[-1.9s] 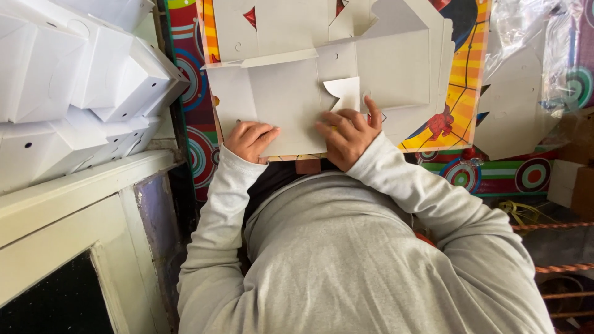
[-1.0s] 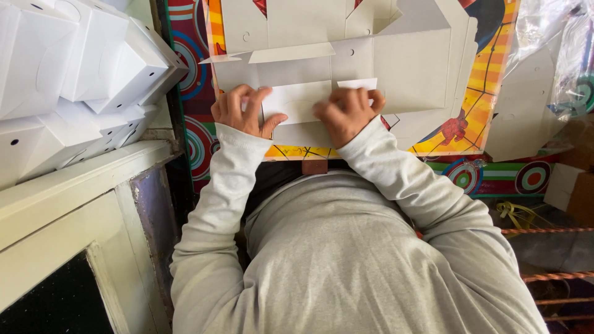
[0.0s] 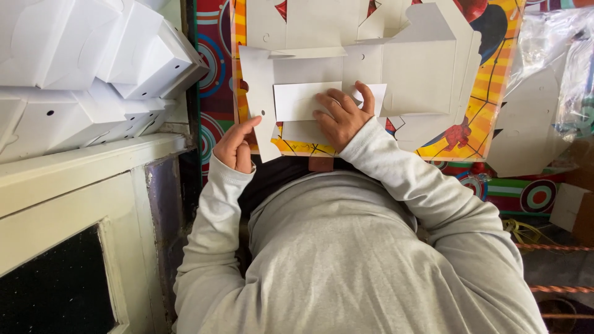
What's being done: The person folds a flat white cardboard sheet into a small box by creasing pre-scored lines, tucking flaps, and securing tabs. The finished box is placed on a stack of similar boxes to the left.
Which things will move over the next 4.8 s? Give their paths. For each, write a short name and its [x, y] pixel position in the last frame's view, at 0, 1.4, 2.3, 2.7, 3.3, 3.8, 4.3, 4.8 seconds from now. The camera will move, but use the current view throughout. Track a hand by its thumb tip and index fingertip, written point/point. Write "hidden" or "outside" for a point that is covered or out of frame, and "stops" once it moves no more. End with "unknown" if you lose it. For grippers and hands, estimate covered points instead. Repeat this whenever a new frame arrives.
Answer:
white cardboard fold-up box: [351, 78] [355, 63] [360, 64] [364, 65] [353, 68] [353, 70] [348, 71] [345, 71]
left hand: [241, 137]/[255, 116] [264, 102]/[253, 78] [305, 116]/[303, 97] [321, 93]/[316, 92] [337, 104]/[327, 103] [331, 104]/[330, 101] [333, 112]/[334, 111] [334, 113]/[333, 113]
right hand: [320, 115]/[318, 113] [277, 107]/[281, 110] [392, 95]/[403, 68] [375, 92]/[379, 101] [360, 102]/[359, 114] [365, 100]/[365, 114] [348, 101]/[353, 119] [332, 104]/[346, 118]

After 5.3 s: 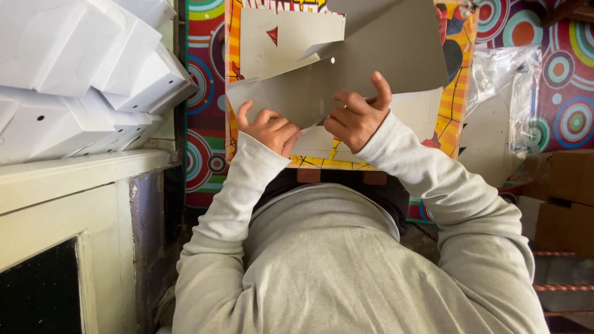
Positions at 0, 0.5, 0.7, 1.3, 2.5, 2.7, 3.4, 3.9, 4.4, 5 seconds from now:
white cardboard fold-up box: [332, 85] [334, 82] [334, 84] [336, 85] [307, 81] [315, 77] [309, 80] [304, 82] [305, 79] [307, 72]
left hand: [298, 131]/[297, 130] [304, 121]/[303, 118] [282, 133]/[245, 95] [279, 137]/[281, 131] [296, 122]/[291, 125] [297, 123]/[293, 128] [304, 133]/[299, 117] [288, 139]/[284, 138] [293, 119]/[291, 120] [310, 114]/[306, 112]
right hand: [326, 109]/[338, 125] [327, 113]/[341, 116] [358, 91]/[345, 111] [341, 99]/[337, 113] [327, 136]/[310, 128] [332, 130]/[324, 118] [333, 118]/[333, 117] [329, 112]/[331, 113] [328, 114]/[329, 118] [327, 111]/[326, 110]

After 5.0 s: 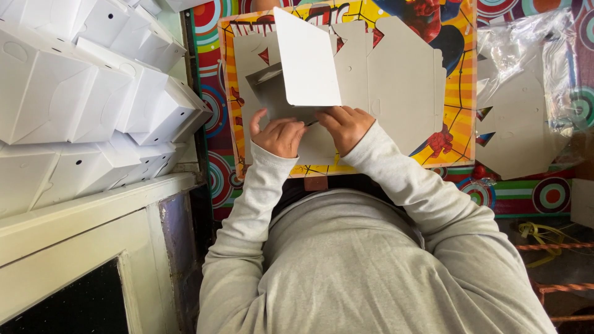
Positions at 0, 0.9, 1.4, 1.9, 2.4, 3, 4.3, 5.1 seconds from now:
white cardboard fold-up box: [297, 85] [330, 105] [334, 95] [313, 100] [329, 92] [335, 87] stops
left hand: [304, 125]/[302, 123] [283, 121]/[297, 160] [297, 125]/[322, 104] [320, 135]/[313, 133] [335, 133]/[333, 131] [346, 128]/[341, 131] [344, 143]/[342, 115] [339, 128]/[333, 127]
right hand: [322, 120]/[322, 119] [373, 96]/[361, 100] [373, 93]/[364, 108] [352, 137]/[353, 122] [371, 142]/[372, 141] [383, 135]/[379, 136] [363, 137]/[369, 141] [356, 135]/[353, 112]

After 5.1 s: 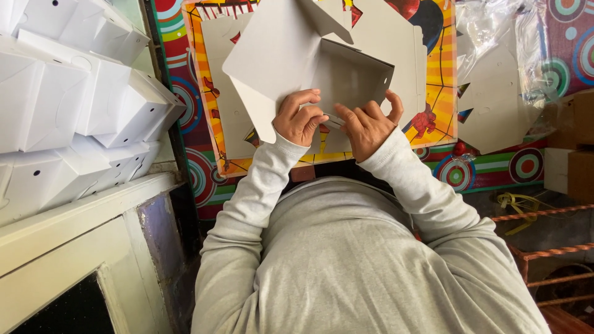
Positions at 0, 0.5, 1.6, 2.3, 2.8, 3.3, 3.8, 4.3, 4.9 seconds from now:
white cardboard fold-up box: [316, 72] [324, 71] [357, 67] [339, 100] [343, 105] [322, 102] [321, 106] [329, 105] [343, 96]
left hand: [326, 115]/[319, 115] [339, 121]/[330, 120] [329, 138]/[345, 125] [304, 144]/[270, 90] [302, 147]/[274, 91] [292, 142]/[256, 91] [297, 149]/[252, 97] [300, 147]/[261, 94] [296, 128]/[251, 101]
right hand: [343, 122]/[339, 98] [332, 137]/[347, 124] [343, 115]/[358, 116] [347, 120]/[349, 106] [340, 136]/[347, 109] [380, 133]/[360, 102] [334, 130]/[342, 115] [348, 123]/[360, 106] [341, 124]/[339, 122]

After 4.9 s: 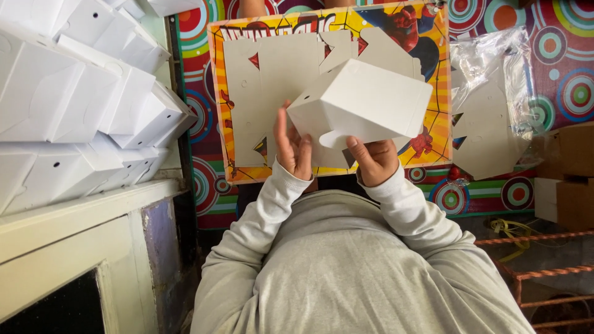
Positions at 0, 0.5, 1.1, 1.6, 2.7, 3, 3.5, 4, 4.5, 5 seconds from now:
white cardboard fold-up box: [353, 111] [354, 112] [337, 134] [330, 158] [334, 154] [341, 160] [344, 170] [342, 171] [341, 158] [321, 136]
left hand: [308, 138]/[270, 110] [322, 147]/[292, 108] [352, 169]/[287, 137] [307, 198]/[294, 116] [320, 206]/[304, 123] [318, 206]/[310, 123] [287, 181]/[303, 115] [277, 172]/[309, 111] [350, 181]/[306, 132] [307, 147]/[317, 121]
right hand: [350, 137]/[348, 135] [350, 141]/[344, 140] [359, 129]/[367, 113] [360, 146]/[352, 139] [340, 177]/[333, 171] [379, 181]/[381, 158] [432, 137]/[416, 116] [394, 166]/[381, 158] [370, 152]/[361, 148] [378, 171]/[365, 156]

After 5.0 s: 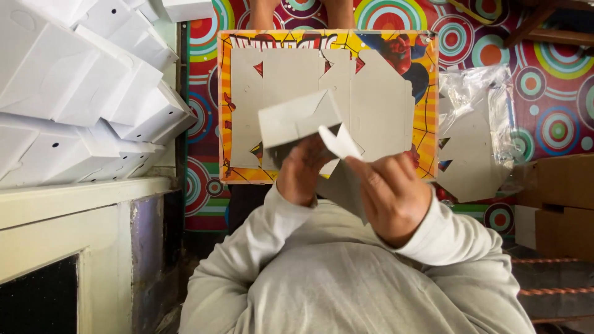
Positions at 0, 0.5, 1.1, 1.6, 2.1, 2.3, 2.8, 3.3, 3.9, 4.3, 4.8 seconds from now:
white cardboard fold-up box: [316, 139] [298, 139] [296, 141] [297, 141] [302, 144] [301, 147] [300, 147] [300, 151] [307, 140] [314, 141] [312, 142]
left hand: [301, 149]/[313, 128] [293, 122]/[304, 147] [300, 153]/[334, 145] [297, 167]/[320, 143] [295, 171]/[313, 151] [280, 186]/[295, 168] [287, 208]/[299, 191] [322, 225]/[337, 202] [273, 194]/[256, 104] [285, 201]/[308, 101] [290, 193]/[276, 101]
right hand: [367, 173]/[355, 158] [324, 229]/[312, 191] [318, 179]/[317, 159] [314, 176]/[314, 158] [313, 174]/[307, 171] [319, 172]/[311, 172] [319, 173]/[313, 164] [319, 177]/[311, 170] [319, 165]/[313, 155] [315, 159]/[312, 153] [377, 187]/[357, 146]

